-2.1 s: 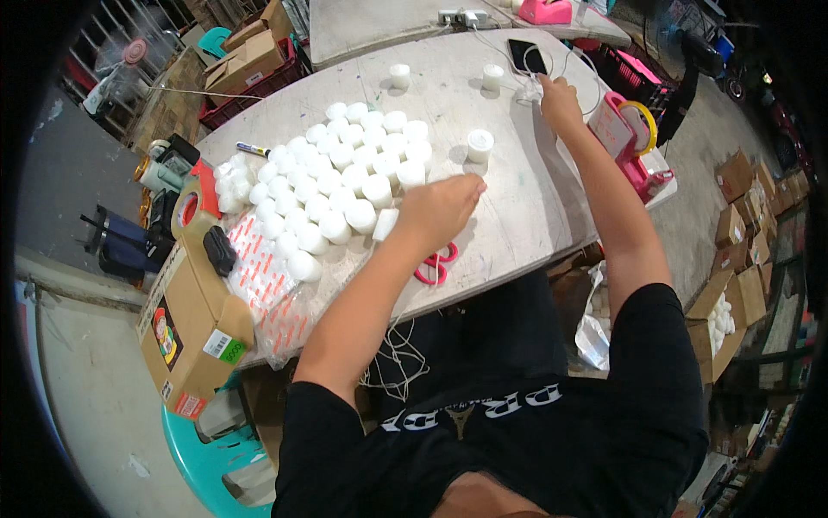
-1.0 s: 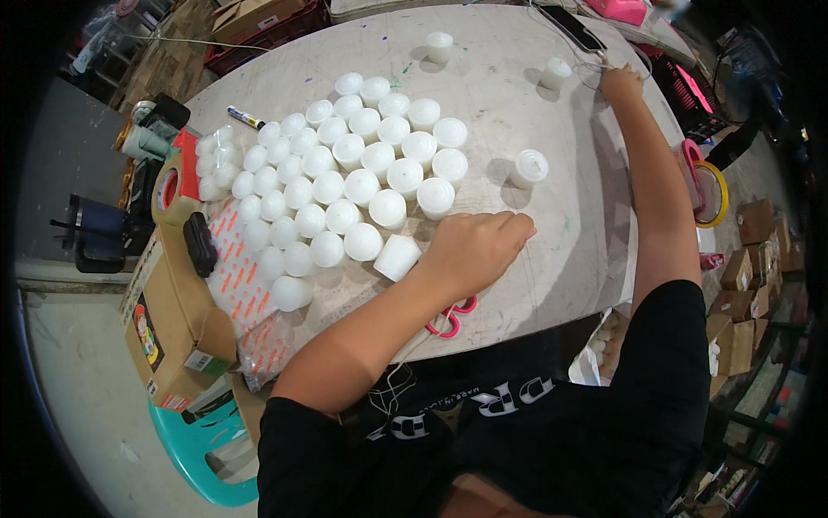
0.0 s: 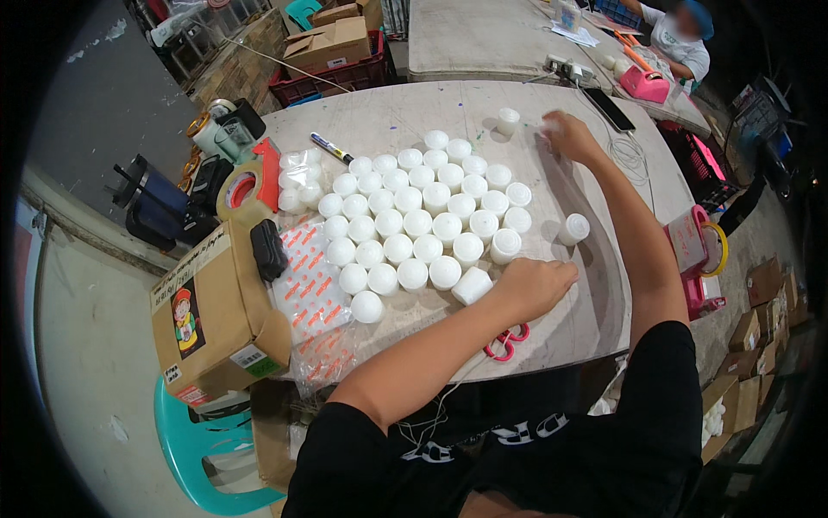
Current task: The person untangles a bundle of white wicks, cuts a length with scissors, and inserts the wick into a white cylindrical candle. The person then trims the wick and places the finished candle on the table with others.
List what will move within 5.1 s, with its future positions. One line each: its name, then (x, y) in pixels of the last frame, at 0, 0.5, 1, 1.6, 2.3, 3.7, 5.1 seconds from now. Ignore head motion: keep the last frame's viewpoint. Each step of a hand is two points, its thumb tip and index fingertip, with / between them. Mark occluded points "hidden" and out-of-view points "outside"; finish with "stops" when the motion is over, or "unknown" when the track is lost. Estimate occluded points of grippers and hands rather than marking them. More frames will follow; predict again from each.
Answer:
white wick string: (427, 425) (427, 425) (427, 425) (427, 425) (444, 433) (436, 407) (429, 400)
white cylindrical candle: (472, 286) (472, 286) (472, 286) (472, 286) (472, 286) (472, 332) (470, 340)
white cylindrical candle: (551, 127) hidden hidden hidden (591, 238) stops
white cylindrical candle: (507, 122) (510, 125) (539, 165) (576, 226) (580, 211) stops
left hand: (571, 282)/(562, 278) (574, 280)/(564, 278) (570, 276)/(563, 273) (565, 267)/(564, 266) (541, 394)/(495, 275) (469, 343)/(460, 314) (460, 348)/(461, 315)
right hand: (545, 138)/(545, 119) (512, 139)/(499, 117) (574, 194)/(561, 165) (562, 232)/(578, 195) (532, 355)/(534, 338) (515, 349)/(517, 341) (533, 454)/(526, 448)

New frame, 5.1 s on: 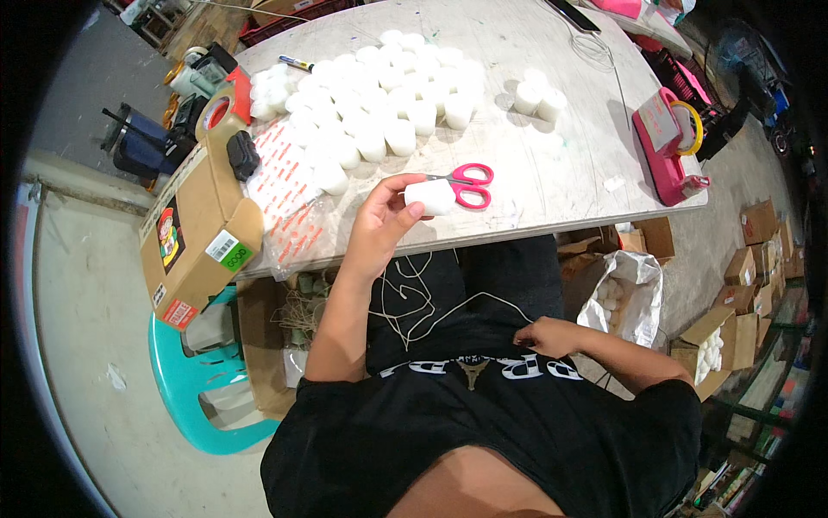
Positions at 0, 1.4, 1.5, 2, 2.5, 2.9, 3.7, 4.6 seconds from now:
white wick string: (417, 308) (421, 311) (419, 311) (417, 308) (425, 312) (438, 305) (397, 303) (403, 296)
white cylindrical candle: (430, 198) (411, 214) (401, 221) (390, 235) (409, 232) (462, 226) hidden hidden
left hand: (419, 205)/(420, 177) (395, 225)/(389, 191) (380, 234)/(376, 202) (367, 253)/(358, 233) (388, 235)/(390, 198) (446, 226)/(446, 193) (541, 372)/(537, 353) (478, 359)/(470, 349)
right hand: (524, 352)/(517, 347) (467, 243)/(467, 235) (449, 248)/(453, 238) (431, 259)/(441, 251) (525, 246)/(524, 242) (524, 223)/(523, 216) (572, 433)/(594, 429) (558, 407)/(562, 407)

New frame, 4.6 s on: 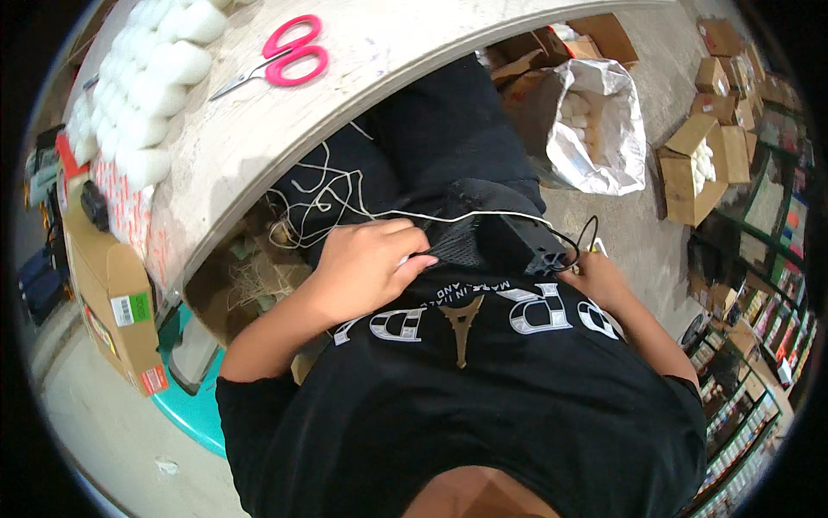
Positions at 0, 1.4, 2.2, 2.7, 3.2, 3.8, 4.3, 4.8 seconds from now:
white wick string: (334, 205) (290, 225) (322, 274) (335, 170) (344, 190) (356, 182) (356, 170) (361, 170)
white cylindrical candle: hidden (282, 318) (292, 248) (309, 178) (311, 196) (316, 190) (308, 187) (326, 186)
left hand: (431, 265)/(416, 255) (279, 297)/(281, 273) (340, 273)/(333, 263) (272, 185)/(301, 140) (274, 214)/(289, 139) (306, 208)/(286, 137) (299, 201)/(285, 154) (316, 199)/(303, 153)
right hand: (560, 272)/(565, 267) (309, 264)/(310, 267) unknown

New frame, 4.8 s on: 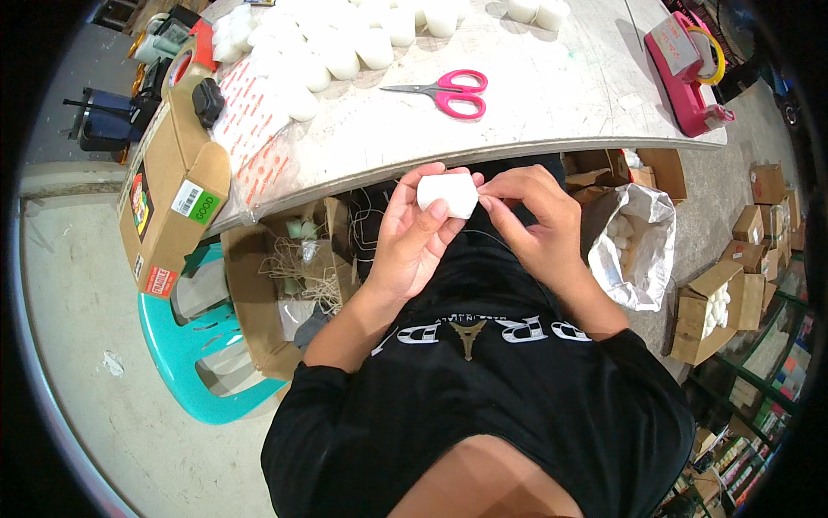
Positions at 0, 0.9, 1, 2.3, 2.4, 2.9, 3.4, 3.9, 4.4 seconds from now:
white wick string: (480, 196) (483, 196) (481, 201) (465, 224) (467, 227) (484, 218) (472, 230) (482, 222) (433, 252)
white cylindrical candle: (448, 196) (448, 196) (450, 199) (426, 228) (427, 227) (437, 213) (427, 224) (426, 235) (424, 188)
left hand: (440, 199)/(437, 165) (453, 214)/(425, 169) (455, 214)/(434, 169) (460, 224)/(459, 222) (460, 225)/(460, 225) (467, 223)/(466, 217) (461, 219)/(461, 221) (460, 226)/(460, 219) (438, 190)/(411, 141)
right hand: (490, 201)/(493, 190) (494, 198)/(508, 170) (487, 205)/(501, 179) (475, 229)/(476, 216) (476, 236)/(478, 218) (489, 224)/(494, 214) (477, 227)/(482, 216) (480, 228)/(488, 216) (443, 232)/(440, 195)

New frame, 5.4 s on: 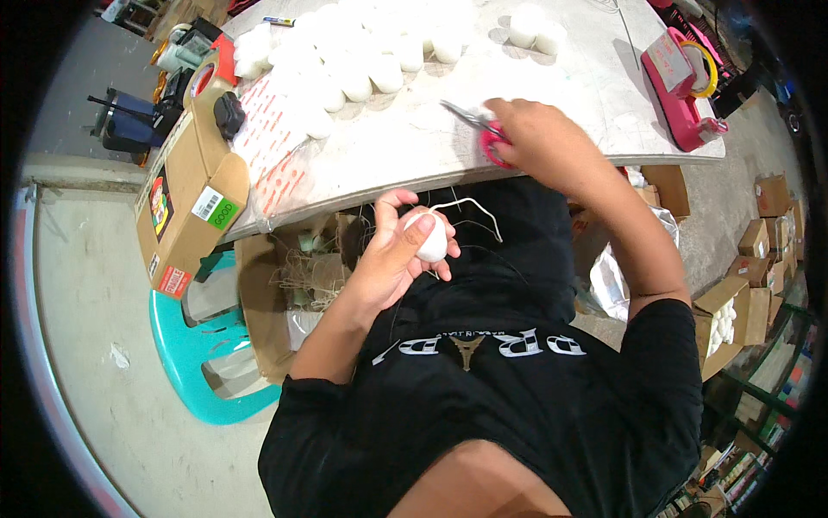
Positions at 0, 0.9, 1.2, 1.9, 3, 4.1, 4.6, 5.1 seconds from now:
pink-handled scissors: (486, 132) (498, 284) (492, 282) (494, 281) (554, 283) (559, 272) (495, 210) (516, 237)
white wick string: (466, 203) (496, 194) (498, 201) (508, 211) (494, 185) (487, 180) (469, 179) (418, 268)
white cylindrical candle: (428, 237) (427, 247) (430, 249) (444, 259) (470, 223) (461, 214) (440, 213) (477, 230)
left hand: (417, 214)/(438, 214) (440, 254)/(482, 221) (443, 252)/(487, 228) (459, 260)/(507, 242) (435, 179)/(477, 202) (426, 180)/(467, 196) (403, 178)/(444, 198) (486, 186)/(487, 215)
right hand: (506, 141)/(499, 118) (496, 321)/(474, 277) (489, 314)/(473, 281) (518, 308)/(470, 274) (508, 264)/(533, 259) (516, 256)/(513, 239) (471, 202)/(490, 207) (500, 181)/(484, 191)

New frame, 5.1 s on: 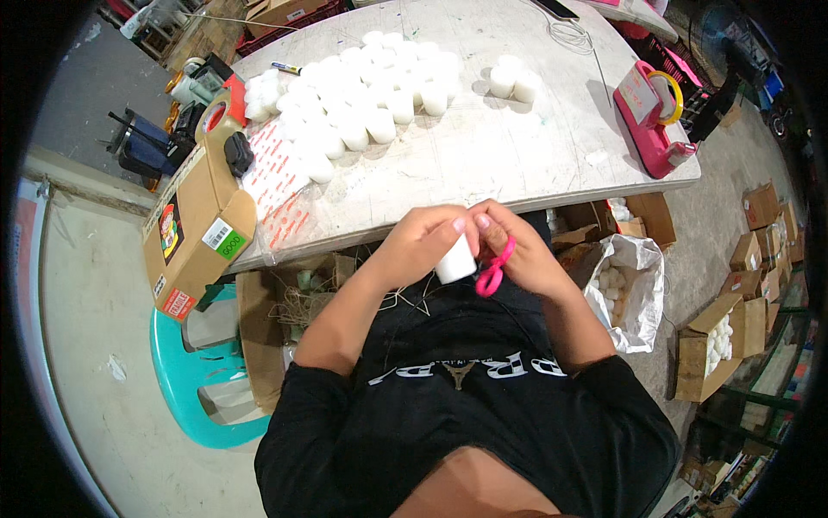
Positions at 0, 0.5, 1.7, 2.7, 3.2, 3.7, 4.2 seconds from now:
pink-handled scissors: (494, 269) (517, 223) (491, 253) (480, 294) (463, 312) (475, 293) (477, 299)
white wick string: (408, 298) (431, 269) (405, 275) (413, 300) (433, 309) (454, 269) (455, 260)
white cylindrical candle: (454, 259) (496, 148) stops
white cylindrical candle: (435, 98) (435, 98) (436, 148) (427, 250) (426, 272) (417, 260) (422, 260)
left hand: (465, 224)/(468, 251) (506, 151)/(496, 128) (443, 155)/(447, 131) (415, 256)/(430, 224) (424, 288)/(433, 248) (414, 273)/(422, 235) (420, 274)/(424, 235)
right hand: (479, 220)/(466, 231) (523, 197)/(512, 203) (479, 225)/(476, 212) (469, 260)/(466, 243) (464, 277)/(466, 266) (464, 261)/(461, 243) (462, 265)/(463, 252)

